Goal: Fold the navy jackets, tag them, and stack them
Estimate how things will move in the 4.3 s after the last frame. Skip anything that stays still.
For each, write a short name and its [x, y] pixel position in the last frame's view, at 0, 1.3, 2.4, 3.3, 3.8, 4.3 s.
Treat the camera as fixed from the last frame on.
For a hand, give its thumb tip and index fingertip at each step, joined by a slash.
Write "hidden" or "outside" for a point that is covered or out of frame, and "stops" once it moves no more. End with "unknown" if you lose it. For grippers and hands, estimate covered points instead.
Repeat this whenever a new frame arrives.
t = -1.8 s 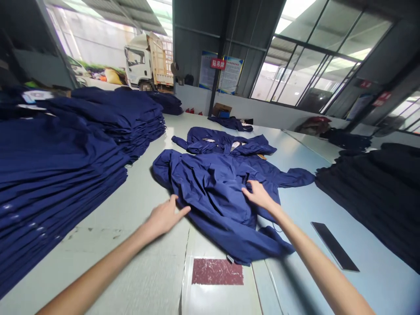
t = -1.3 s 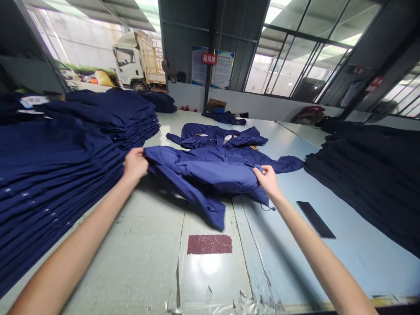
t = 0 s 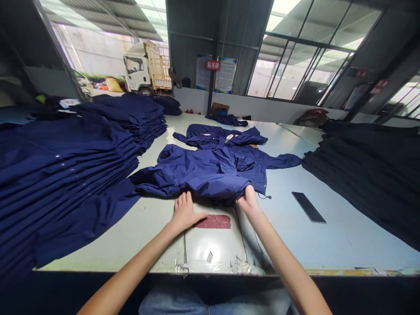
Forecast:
navy hooded jacket: [194, 178] [210, 186] [209, 188] [208, 197] [215, 198] [207, 190]
left hand: [207, 212]/[196, 192] [183, 139]/[179, 139] [166, 218]/[175, 205] unknown
right hand: [240, 178]/[232, 175] [250, 148]/[248, 145] [253, 200]/[252, 194] [285, 228]/[272, 215] [283, 193]/[278, 193] [270, 163]/[271, 165]

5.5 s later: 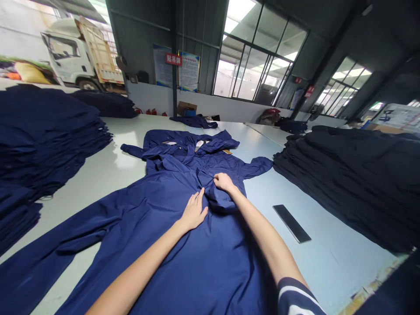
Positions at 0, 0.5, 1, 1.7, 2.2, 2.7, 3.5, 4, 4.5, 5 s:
navy hooded jacket: [184, 232] [187, 234] [193, 247] [181, 251] [181, 245] [180, 250] [181, 246] [184, 245] [185, 248] [185, 240]
left hand: [205, 207]/[203, 189] [216, 204]/[218, 194] [192, 174]/[197, 173] [139, 242]/[175, 223] [133, 197]/[133, 192] [142, 216]/[130, 221] [132, 200]/[133, 196] [159, 200]/[158, 190] [176, 203]/[175, 191] [238, 213]/[240, 208]
right hand: [214, 177]/[215, 177] [317, 171]/[306, 166] [244, 140]/[238, 138] [223, 183]/[220, 181] [221, 171]/[221, 170] [219, 177]/[218, 181] [225, 173]/[224, 175] [212, 198]/[213, 189] [229, 186]/[225, 179] [234, 182]/[231, 182]

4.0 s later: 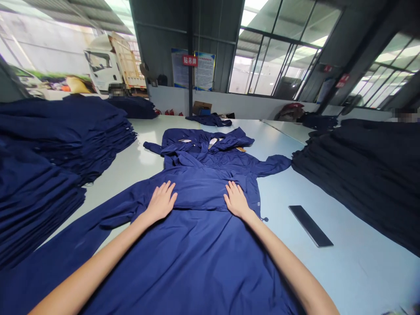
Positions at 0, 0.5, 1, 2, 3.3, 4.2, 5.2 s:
navy hooded jacket: [197, 236] [198, 239] [197, 232] [196, 239] [202, 240] [197, 238] [170, 234]
left hand: [176, 193]/[174, 184] [190, 196]/[190, 186] [251, 211]/[253, 207] [180, 188]/[185, 180] outside [165, 198]/[161, 184] [145, 187]/[140, 188]
right hand: [225, 195]/[225, 186] [242, 184]/[238, 177] [247, 180]/[245, 180] [222, 185]/[221, 178] [209, 214]/[204, 206] [240, 179]/[243, 174] [150, 170]/[150, 170]

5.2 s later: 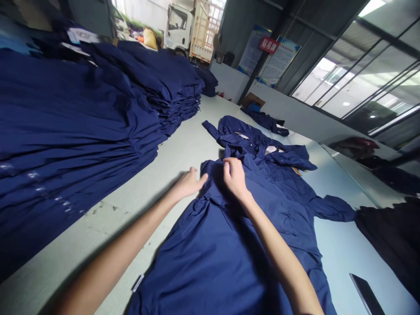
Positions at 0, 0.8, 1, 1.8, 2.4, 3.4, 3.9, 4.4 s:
navy hooded jacket: [223, 241] [232, 217] [231, 216] [239, 237] [242, 253] [251, 230] [247, 231] [245, 237]
left hand: [209, 177]/[200, 173] [234, 153]/[230, 148] [243, 147]/[241, 143] [265, 171]/[264, 166] [259, 202]/[256, 204] [261, 148]/[253, 151] [251, 174]/[249, 164] [259, 199]/[261, 184]
right hand: [222, 164]/[218, 161] [251, 160]/[252, 156] [258, 158]/[254, 155] [285, 182]/[280, 178] [292, 204]/[283, 199] [307, 181]/[302, 178] [286, 191]/[283, 192] [288, 196]/[285, 188]

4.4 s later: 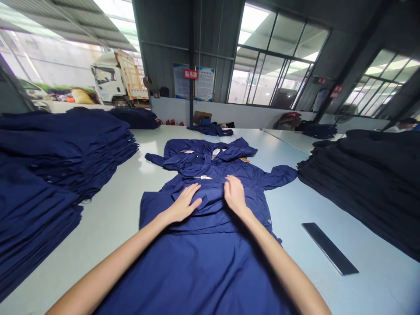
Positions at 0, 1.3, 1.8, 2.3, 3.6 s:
navy hooded jacket: [200, 243] [198, 282] [203, 306] [202, 250] [196, 247]
left hand: [200, 200]/[201, 185] outside/[143, 297] outside unknown
right hand: [223, 184]/[222, 178] [274, 313]/[264, 278] outside [283, 212]/[285, 202] [208, 254]/[201, 244]

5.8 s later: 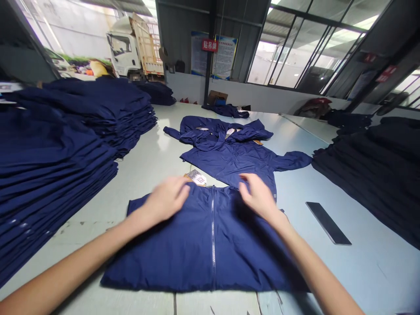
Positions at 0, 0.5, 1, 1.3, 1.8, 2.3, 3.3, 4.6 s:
bunch of paper hang tags: [197, 178] [193, 174] [196, 168] [193, 189] [199, 202] [201, 204] [201, 207] [200, 200]
left hand: [187, 192]/[189, 185] [206, 203]/[215, 199] [193, 179]/[200, 183] [191, 175]/[201, 180] [203, 190]/[201, 187] [201, 197]/[204, 197] [203, 188]/[205, 188] [202, 187]/[208, 189]
right hand: [239, 185]/[237, 177] [199, 182]/[204, 178] [203, 171]/[201, 170] [201, 183]/[192, 180] [207, 183]/[203, 182] [205, 179]/[202, 175] [215, 189]/[212, 187] [206, 182]/[210, 187]

